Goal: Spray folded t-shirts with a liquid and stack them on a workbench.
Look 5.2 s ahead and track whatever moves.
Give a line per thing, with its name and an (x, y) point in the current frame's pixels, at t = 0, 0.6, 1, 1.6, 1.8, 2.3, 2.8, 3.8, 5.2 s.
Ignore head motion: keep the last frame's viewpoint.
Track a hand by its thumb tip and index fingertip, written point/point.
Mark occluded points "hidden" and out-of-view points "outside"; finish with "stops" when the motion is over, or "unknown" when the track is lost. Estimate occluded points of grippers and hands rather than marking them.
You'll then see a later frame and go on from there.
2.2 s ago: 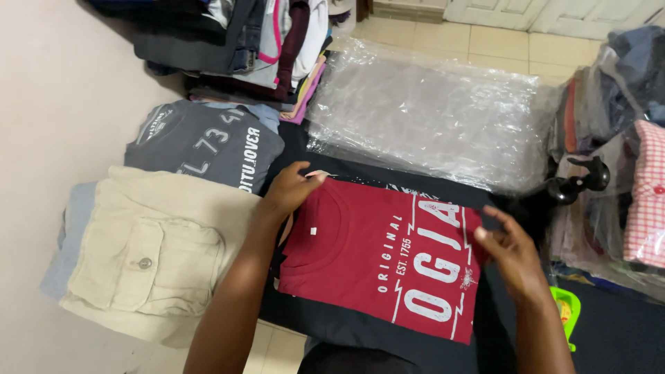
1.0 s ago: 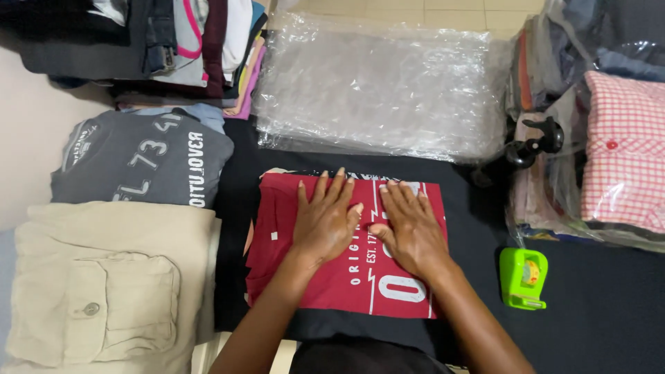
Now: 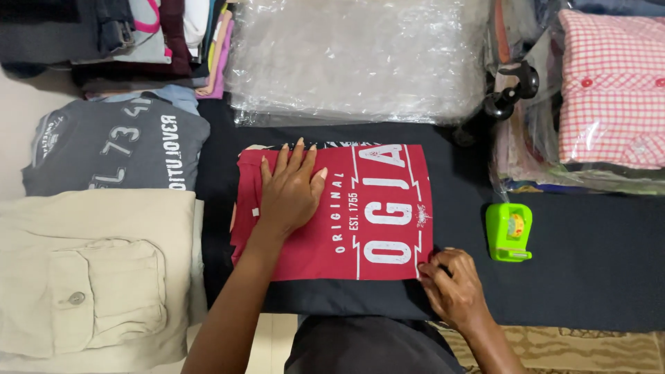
black spray bottle: (497, 106) (497, 106) (497, 106) (497, 106) (497, 106) (497, 106) (448, 104) (405, 150) (459, 271)
left hand: (323, 174)/(311, 147) (366, 213)/(349, 174) (291, 233)/(255, 200) (327, 174)/(314, 153) (318, 172)/(303, 152) (315, 176)/(298, 154) (302, 174)/(276, 154) (278, 174)/(255, 160) (288, 187)/(267, 166)
right hand: (421, 281)/(422, 266) (370, 258)/(381, 215) (376, 230)/(388, 189) (342, 195)/(353, 157) (384, 179)/(399, 146) (490, 106)/(561, 87) (434, 80)/(441, 56) (348, 165)/(342, 143) (411, 262)/(410, 236)

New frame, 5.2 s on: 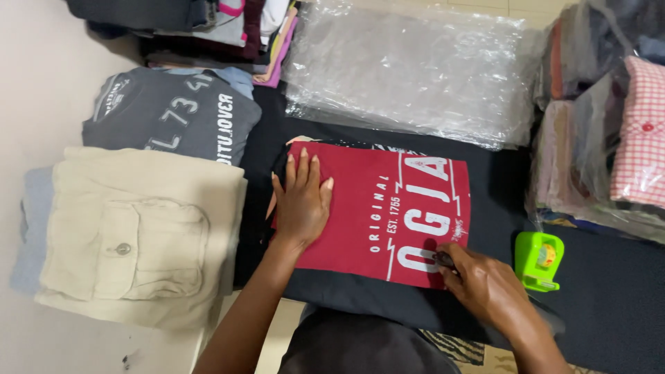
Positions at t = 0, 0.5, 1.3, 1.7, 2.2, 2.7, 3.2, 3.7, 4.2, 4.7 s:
black spray bottle: (488, 291) (422, 271) (383, 245) (399, 200) (416, 176) (461, 119) (566, 129) (548, 137) stops
left hand: (330, 183)/(313, 159) (276, 246)/(259, 215) (286, 241)/(269, 201) (287, 223)/(271, 186) (305, 177)/(292, 151) (385, 156)/(374, 134) (405, 155)/(391, 144) (402, 155)/(388, 142) (393, 190)/(411, 154) (334, 163)/(317, 137)
right hand: (443, 274)/(443, 248) (357, 265)/(355, 243) (303, 237)/(304, 223) (324, 187)/(322, 169) (340, 160)/(342, 145) (439, 109)/(448, 85) (549, 110)/(588, 101) (537, 147)/(614, 155) (400, 186)/(414, 148) (436, 165)/(453, 147)

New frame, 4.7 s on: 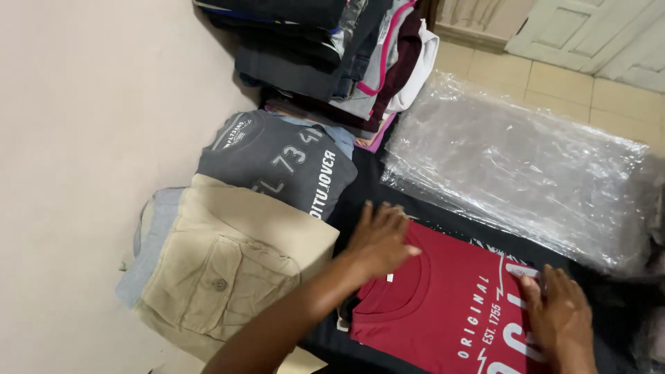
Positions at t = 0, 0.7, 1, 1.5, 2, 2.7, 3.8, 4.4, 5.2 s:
gray printed t-shirt: (279, 166) (279, 166) (277, 158) (287, 144) (367, 186) (446, 270) (449, 315) (452, 317) (441, 312)
left hand: (419, 250)/(404, 215) (345, 185)/(328, 143) (343, 191)/(333, 139) (334, 199)/(337, 198) (341, 171)/(360, 166) (375, 243)/(395, 243) (354, 314)/(344, 260) (358, 297)/(341, 250) (388, 217)/(388, 207)
right hand: (525, 281)/(546, 264) (354, 176)/(344, 197) (344, 158)/(324, 166) (329, 139)/(333, 123) (430, 213)/(428, 185) (548, 347)/(557, 285) outside outside/(558, 371) (559, 293)/(567, 283)

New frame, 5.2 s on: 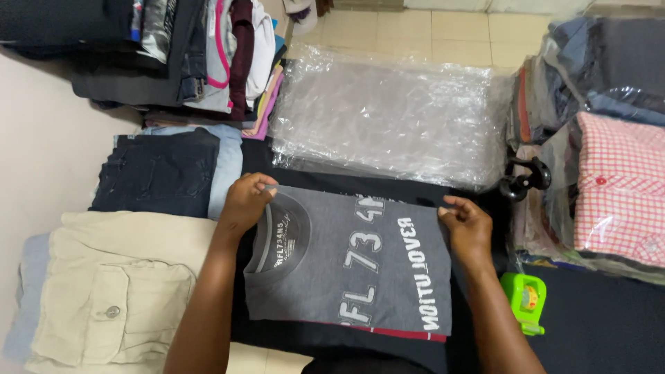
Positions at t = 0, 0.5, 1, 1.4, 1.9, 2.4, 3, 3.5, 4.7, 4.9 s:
left hand: (275, 192)/(274, 184) (365, 227)/(360, 201) (452, 223)/(456, 196) (463, 211)/(461, 208) (415, 224)/(411, 186) (363, 229)/(354, 200) (347, 213)/(333, 187) (321, 215)/(302, 193) (326, 262)/(314, 228) (399, 268)/(387, 231)
right hand: (441, 211)/(446, 201) (450, 213)/(458, 200) (447, 297)/(450, 266) (453, 313)/(447, 293) (457, 282)/(464, 251) (370, 255)/(390, 214) (392, 227)/(405, 196) (421, 215)/(434, 194) (461, 302)/(472, 269) (462, 262)/(455, 246)

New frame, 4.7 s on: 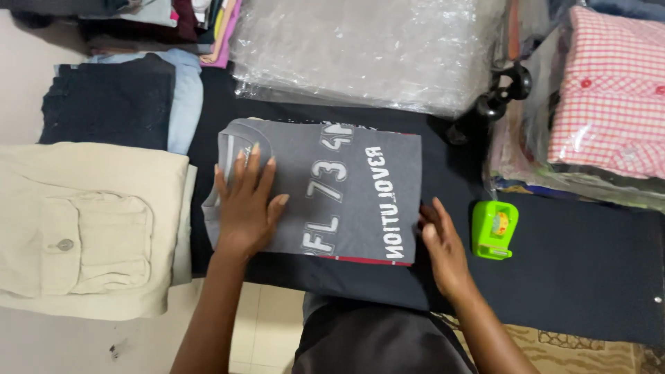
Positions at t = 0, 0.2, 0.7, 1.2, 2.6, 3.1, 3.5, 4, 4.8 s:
black spray bottle: (487, 108) (487, 108) (487, 108) (483, 104) (372, 171) (446, 203) (456, 261) (442, 268) (348, 237)
left hand: (286, 196)/(272, 161) (359, 197)/(346, 159) (377, 203)/(361, 167) (378, 203)/(359, 165) (381, 220)/(360, 190) (383, 220)/(365, 189) (358, 241)/(344, 207) (232, 261)/(218, 231) (233, 240)/(200, 214)
right hand: (422, 228)/(438, 199) (426, 191)/(423, 180) (435, 188)/(476, 157) (491, 91)/(502, 75) (311, 155)/(314, 156) (402, 182)/(399, 180) (417, 243)/(400, 227) (389, 250)/(375, 230) (269, 217)/(271, 191)

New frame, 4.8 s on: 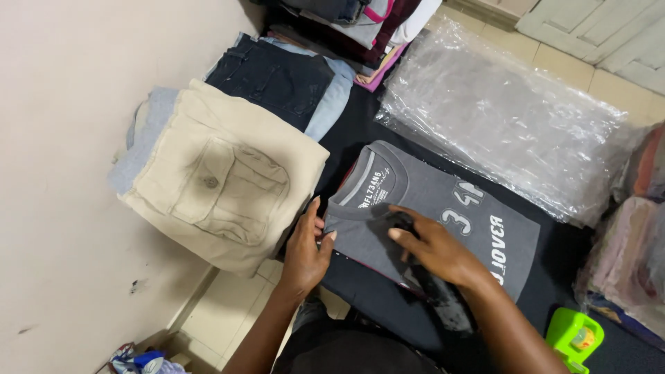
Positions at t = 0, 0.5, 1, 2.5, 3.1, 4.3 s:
black spray bottle: (433, 283) (403, 265) (432, 218) (536, 341) (577, 309) (632, 234)
left hand: (334, 236)/(317, 199) (326, 234)/(312, 195) (344, 210)/(329, 180) (517, 226)/(507, 215) (553, 236)/(529, 234) (555, 228)/(517, 221)
right hand: (393, 232)/(392, 209) (354, 223)/(355, 207) (396, 162)/(396, 171) (539, 275)/(527, 258) (587, 269)/(591, 254) (525, 254)/(545, 252)

